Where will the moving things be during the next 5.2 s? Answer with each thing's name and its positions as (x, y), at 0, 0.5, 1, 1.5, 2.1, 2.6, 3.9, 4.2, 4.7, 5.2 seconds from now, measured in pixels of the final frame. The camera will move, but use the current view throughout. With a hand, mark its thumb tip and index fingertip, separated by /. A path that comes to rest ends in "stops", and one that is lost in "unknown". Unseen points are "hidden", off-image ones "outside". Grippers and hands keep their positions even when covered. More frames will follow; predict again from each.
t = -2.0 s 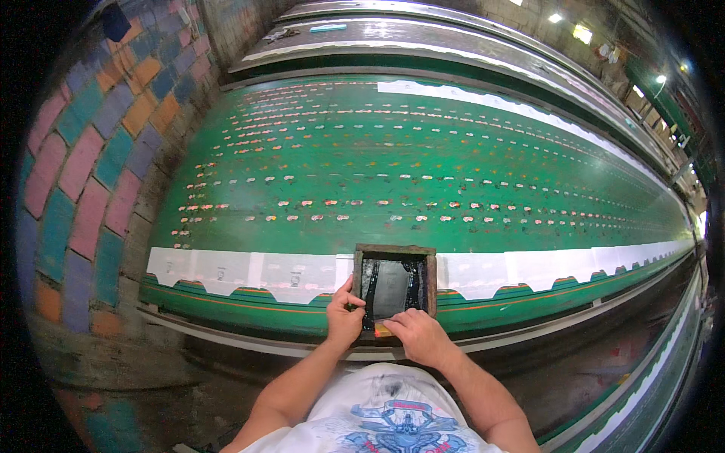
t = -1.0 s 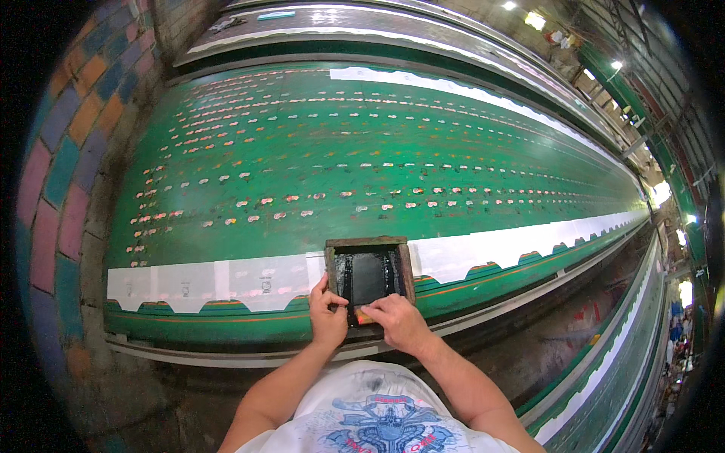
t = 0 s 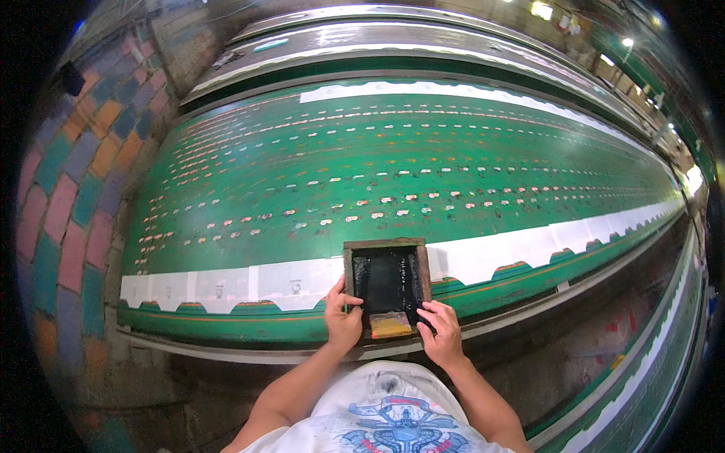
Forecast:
wooden screen printing frame: (387, 289) (390, 287) (397, 286) (394, 289) (397, 284) (469, 273) (473, 274) (472, 275) (474, 273) (525, 260)
small orange-yellow squeegee: (391, 326) (389, 324) (393, 260) (391, 307) (398, 322) (471, 306) (473, 253) (479, 289) (481, 306) (532, 290)
left hand: (357, 307)/(359, 303) (361, 306)/(361, 303) (367, 306)/(368, 303) (368, 308)/(369, 305) (367, 308)/(370, 303) (437, 295)/(443, 290) (447, 296)/(451, 291) (448, 297)/(452, 292) (446, 296)/(450, 292) (500, 281)/(507, 278)
right hand: (418, 324)/(418, 311) (396, 337)/(388, 321) (402, 265)/(392, 258) (405, 313)/(385, 301) (421, 321)/(422, 305) (495, 304)/(497, 291) (482, 258)/(469, 250) (488, 294)/(475, 284) (488, 314)/(477, 302) (536, 296)/(529, 287)

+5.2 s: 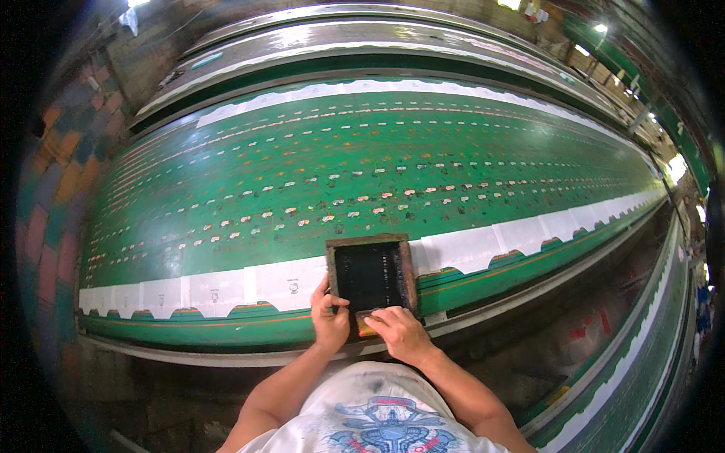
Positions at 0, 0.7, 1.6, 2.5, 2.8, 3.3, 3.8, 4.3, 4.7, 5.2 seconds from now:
wooden screen printing frame: (370, 285) (390, 283) (394, 283) (417, 275) (462, 264) (462, 261) (465, 262) (474, 261) stops
small orange-yellow squeegee: (374, 323) (394, 317) (391, 270) (423, 310) (470, 294) (477, 283) (476, 284) (468, 240) (479, 275) (481, 289)
left hand: (342, 308)/(344, 305) (360, 305)/(358, 302) (367, 307)/(368, 303) (386, 301)/(394, 288) (432, 289)/(438, 276) (438, 285)/(440, 275) (442, 286)/(444, 277) (447, 277)/(449, 265) stops
right hand: (381, 331)/(368, 319) (401, 328)/(391, 313) (402, 274)/(386, 266) (450, 302)/(451, 290) (481, 300)/(480, 290) (487, 288)/(479, 281) (481, 284)/(470, 281) (478, 242)/(466, 236) (487, 278)/(474, 269) (490, 292)/(476, 283)

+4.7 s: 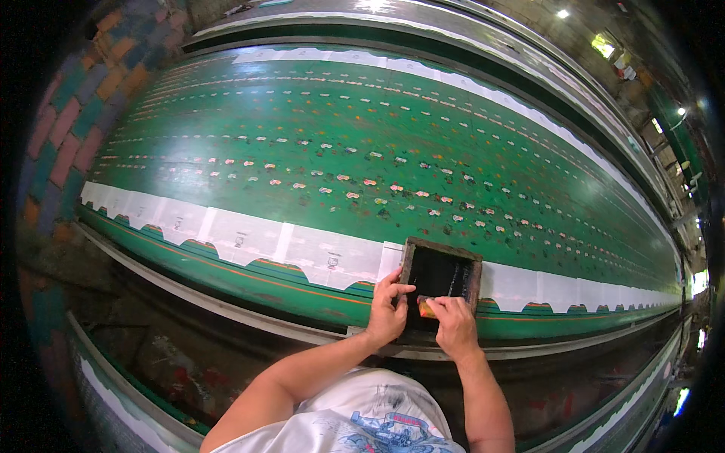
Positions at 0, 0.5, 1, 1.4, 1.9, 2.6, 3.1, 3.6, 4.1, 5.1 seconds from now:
wooden screen printing frame: (438, 289) (437, 289) (449, 290) (498, 300) (499, 298) (507, 299) (509, 299) (516, 300) (551, 304) (548, 305)
small orange-yellow squeegee: (434, 309) (429, 325) (442, 322) (497, 329) (507, 329) (514, 284) (510, 322) (513, 329) (552, 328) (559, 300)
left hand: (404, 297)/(411, 287) (406, 299)/(410, 282) (407, 303)/(420, 291) (461, 308)/(473, 298) (471, 310)/(478, 300) (476, 312)/(484, 304) (481, 315)/(489, 308) (483, 313)/(495, 306) (522, 313)/(532, 306) (527, 317)/(532, 313)
right hand: (442, 316)/(431, 300) (438, 333)/(426, 316) (449, 334)/(450, 318) (505, 335)/(504, 323) (513, 335)/(511, 325) (521, 288)/(513, 279) (516, 328)/(508, 316) (516, 338)/(518, 326) (555, 334)/(556, 326) (565, 303)/(560, 297)

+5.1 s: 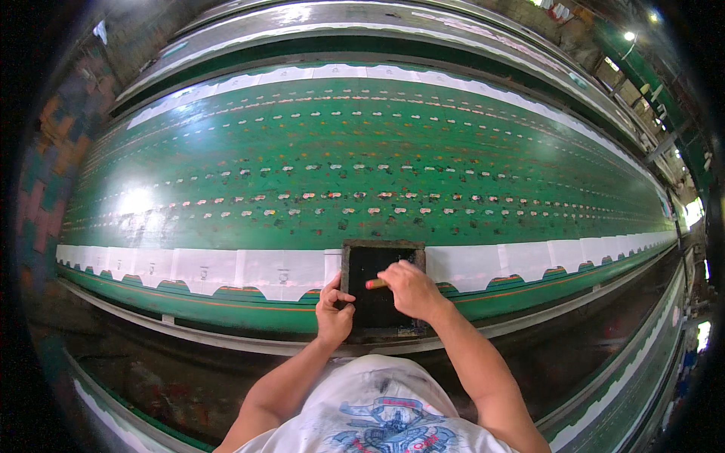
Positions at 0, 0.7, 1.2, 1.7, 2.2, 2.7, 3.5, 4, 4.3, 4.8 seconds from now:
wooden screen printing frame: (384, 289) (385, 290) (405, 283) (466, 282) (465, 281) (470, 280) (467, 286) (519, 275) (526, 274) (519, 274)
small orange-yellow squeegee: (381, 282) (381, 321) (406, 322) (471, 314) (474, 314) (471, 255) (473, 317) (524, 305) (534, 302) (534, 301)
left hand: (350, 306)/(351, 301) (352, 308)/(355, 304) (370, 304)/(377, 299) (432, 298)/(436, 291) (437, 298)/(440, 292) (441, 299)/(446, 294) (437, 302)/(445, 297) (491, 291)/(500, 285) (497, 290)/(502, 284) (499, 290)/(503, 286)
right hand: (393, 285)/(383, 277) (392, 327)/(377, 312) (415, 332)/(410, 318) (481, 323)/(477, 313) (480, 318)/(471, 309) (480, 260)/(469, 250) (480, 324)/(475, 311) (531, 311)/(528, 301) (541, 308)/(538, 301) (538, 306)/(533, 297)

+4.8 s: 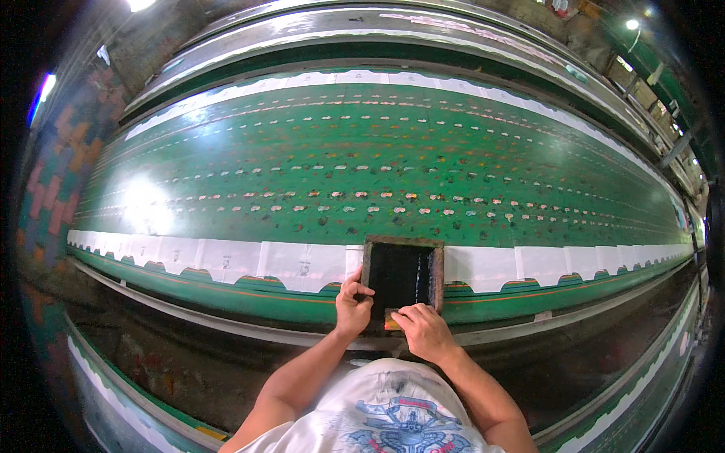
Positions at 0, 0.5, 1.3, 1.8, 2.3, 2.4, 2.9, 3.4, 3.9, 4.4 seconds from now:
wooden screen printing frame: (402, 284) (404, 286) (401, 285) (458, 281) (480, 285) (481, 284) (487, 282) (486, 284) (487, 281) (536, 278)
small orange-yellow squeegee: (400, 320) (406, 253) (397, 320) (459, 316) (487, 317) (488, 316) (489, 274) (488, 287) (490, 312) (540, 305)
left hand: (370, 299)/(371, 294) (372, 302)/(375, 298) (370, 303)/(376, 296) (422, 302)/(433, 293) (451, 301)/(456, 293) (452, 301)/(457, 293) (456, 301)/(461, 295) (459, 302)/(465, 297) (455, 301)/(462, 296) (509, 295)/(517, 288)
right hand: (406, 327)/(397, 314) (414, 259)/(401, 250) (403, 328)/(395, 314) (468, 323)/(463, 311) (497, 324)/(492, 313) (495, 324)/(490, 313) (498, 276)/(489, 271) (497, 291)/(485, 281) (496, 321)/(492, 307) (546, 312)/(544, 302)

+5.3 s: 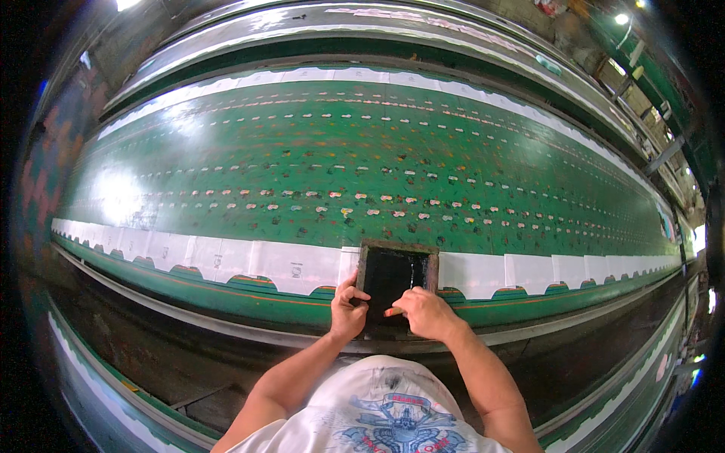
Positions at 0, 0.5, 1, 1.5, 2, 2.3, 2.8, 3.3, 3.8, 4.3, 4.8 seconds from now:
wooden screen printing frame: (398, 289) (400, 290) (394, 291) (439, 288) (473, 290) (470, 290) (478, 287) (479, 289) (478, 289) (524, 286) (531, 288)
small orange-yellow squeegee: (399, 310) (398, 268) (392, 324) (440, 324) (475, 322) (479, 322) (481, 269) (480, 309) (480, 315) (526, 313) (537, 311)
left hand: (363, 305)/(366, 300) (366, 307)/(370, 304) (362, 306)/(367, 302) (405, 306)/(414, 301) (438, 304)/(442, 299) (440, 305)/(444, 300) (448, 300)/(451, 295) (450, 299)/(455, 287) (445, 306)/(458, 292) (495, 302)/(507, 290) (502, 302)/(508, 293)
right hand: (406, 312)/(396, 308) (410, 275)/(396, 263) (400, 331)/(389, 316) (447, 332)/(443, 319) (484, 331)/(481, 321) (484, 327)/(477, 318) (490, 273)/(480, 264) (486, 312)/(476, 302) (487, 321)/(484, 309) (533, 318)/(530, 308) (542, 317)/(541, 308)

